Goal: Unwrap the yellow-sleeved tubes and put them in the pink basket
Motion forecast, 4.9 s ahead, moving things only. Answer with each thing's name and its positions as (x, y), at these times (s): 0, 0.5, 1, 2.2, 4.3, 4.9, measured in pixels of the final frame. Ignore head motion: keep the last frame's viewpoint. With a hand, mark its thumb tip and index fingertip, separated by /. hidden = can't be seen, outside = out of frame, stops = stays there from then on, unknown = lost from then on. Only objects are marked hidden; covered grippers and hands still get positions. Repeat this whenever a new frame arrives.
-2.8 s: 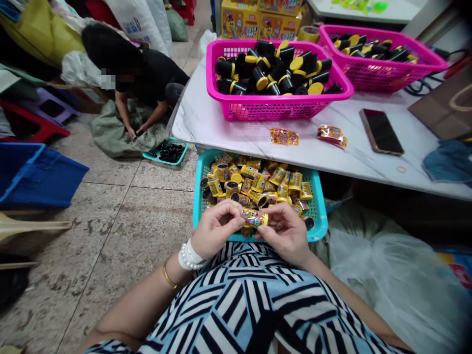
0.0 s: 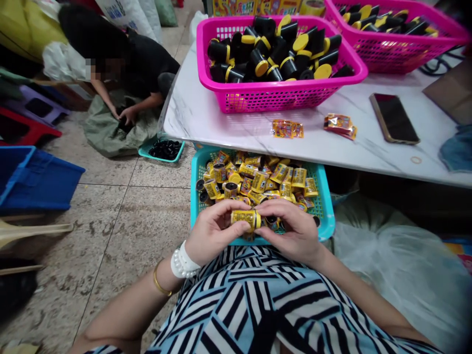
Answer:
yellow-sleeved black tube: (246, 219) (262, 222) (253, 213) (247, 199) (259, 173) (280, 186)
left hand: (252, 223)/(252, 211) (257, 233)/(273, 223) (253, 222)/(256, 205) (250, 202)/(253, 193) (270, 175)/(260, 168) (284, 197)/(278, 181)
right hand: (259, 227)/(258, 214) (263, 229)/(266, 219) (261, 228)/(265, 213) (257, 210)/(259, 196) (278, 183)/(260, 173) (315, 177)/(272, 190)

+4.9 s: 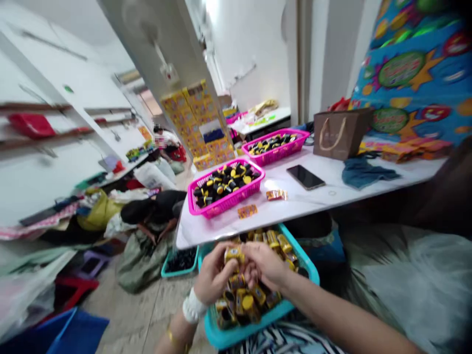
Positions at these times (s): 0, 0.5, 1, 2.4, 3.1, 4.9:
yellow-sleeved black tube: (235, 256) (245, 257) (255, 257) (242, 268) (242, 272) hidden

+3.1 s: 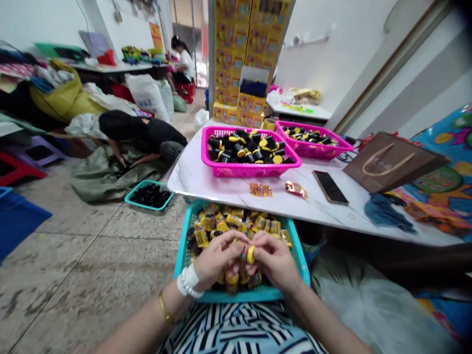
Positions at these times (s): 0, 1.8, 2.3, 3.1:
left hand: (246, 249)/(247, 250) (213, 237)/(221, 246) (219, 273)/(221, 256) (210, 258)/(215, 254)

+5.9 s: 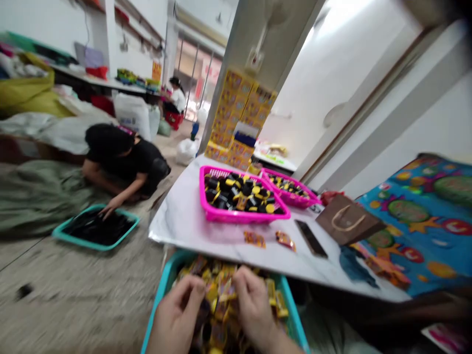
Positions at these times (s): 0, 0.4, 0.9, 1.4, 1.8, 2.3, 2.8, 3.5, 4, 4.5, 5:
yellow-sleeved black tube: hidden (243, 202) (243, 202) (243, 202) (243, 202) (243, 202) (239, 201) (264, 222) hidden hidden hidden
black tube with yellow cap: hidden hidden hidden hidden hidden hidden hidden hidden hidden (261, 195) (262, 261)
yellow printed sleeve: (223, 287) (227, 310) (228, 321) (224, 329) (219, 338) (228, 302) (215, 282) (197, 282) (223, 274) (211, 265) (237, 268)
left hand: (207, 282)/(206, 297) (212, 313)/(217, 309) (225, 332)/(223, 340) (227, 337)/(218, 337) (218, 323)/(209, 325) (231, 303)/(225, 309) (212, 276)/(208, 287) (194, 284)/(191, 283) (226, 277)/(218, 282) (214, 266)/(210, 265) (234, 267)/(234, 266)
right hand: (231, 277)/(234, 300) (239, 304)/(247, 329) (236, 326)/(236, 346) (233, 334)/(233, 350) (275, 262)/(273, 266) (272, 207)/(271, 212) (240, 198)/(243, 195) (263, 234)/(261, 226) (263, 203)/(264, 207) (262, 202)/(258, 194) (263, 268)/(259, 251)

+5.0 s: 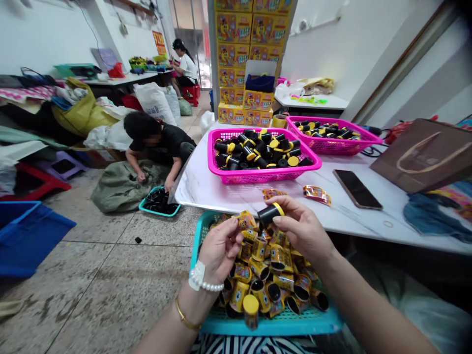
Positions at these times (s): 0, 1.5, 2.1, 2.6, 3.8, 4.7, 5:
black tube with yellow cap: (270, 213) (265, 225) (254, 240) (253, 241) (253, 250) (263, 252) (267, 266)
yellow printed sleeve: (246, 220) (249, 227) (240, 240) (248, 241) (251, 249) (262, 251) (267, 264)
left hand: (242, 219)/(244, 219) (241, 222)/(243, 226) (250, 249)/(247, 234) (251, 241)/(255, 234) (256, 243)/(252, 251) (258, 242)/(262, 252) (259, 246)/(267, 253)
right hand: (269, 219)/(267, 205) (260, 232)/(261, 224) (256, 253)/(253, 232) (264, 252)/(259, 238) (262, 259)/(256, 237) (269, 261)/(265, 251) (269, 277)/(267, 271)

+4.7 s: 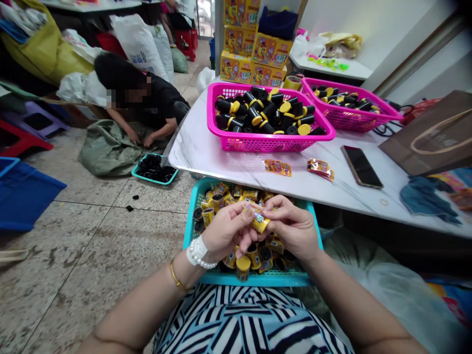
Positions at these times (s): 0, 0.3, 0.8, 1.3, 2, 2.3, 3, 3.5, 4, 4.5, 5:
black tube with yellow cap: (258, 220) (262, 233) (267, 216) (267, 216) (267, 216) (267, 216) hidden hidden hidden hidden hidden
yellow printed sleeve: (257, 219) (262, 231) (267, 221) (267, 221) (267, 221) (267, 221) hidden hidden hidden hidden hidden
yellow printed sleeve: hidden hidden (272, 165) (274, 162) (265, 171) (268, 159) (257, 198) (245, 202) (242, 211) (243, 211) (248, 206)
small stack of flat printed sleeves: (277, 167) (277, 167) (277, 167) (275, 163) (266, 176) (267, 171) (280, 169) stops
left hand: (259, 209)/(260, 219) (258, 213)/(264, 221) (250, 220)/(251, 223) (263, 175)/(253, 177) (269, 160)/(266, 163) (267, 165)/(262, 173) (243, 210)/(249, 211) (239, 206)/(239, 206) (238, 213)/(233, 215) (229, 209)/(228, 212) (233, 202)/(234, 202)
right hand: (267, 227)/(264, 218) (266, 242)/(266, 236) (280, 163)/(277, 158) (277, 158)/(275, 159) (272, 163)/(270, 160) (268, 160)/(270, 169) (264, 193)/(266, 215) (249, 208)/(257, 226) unknown

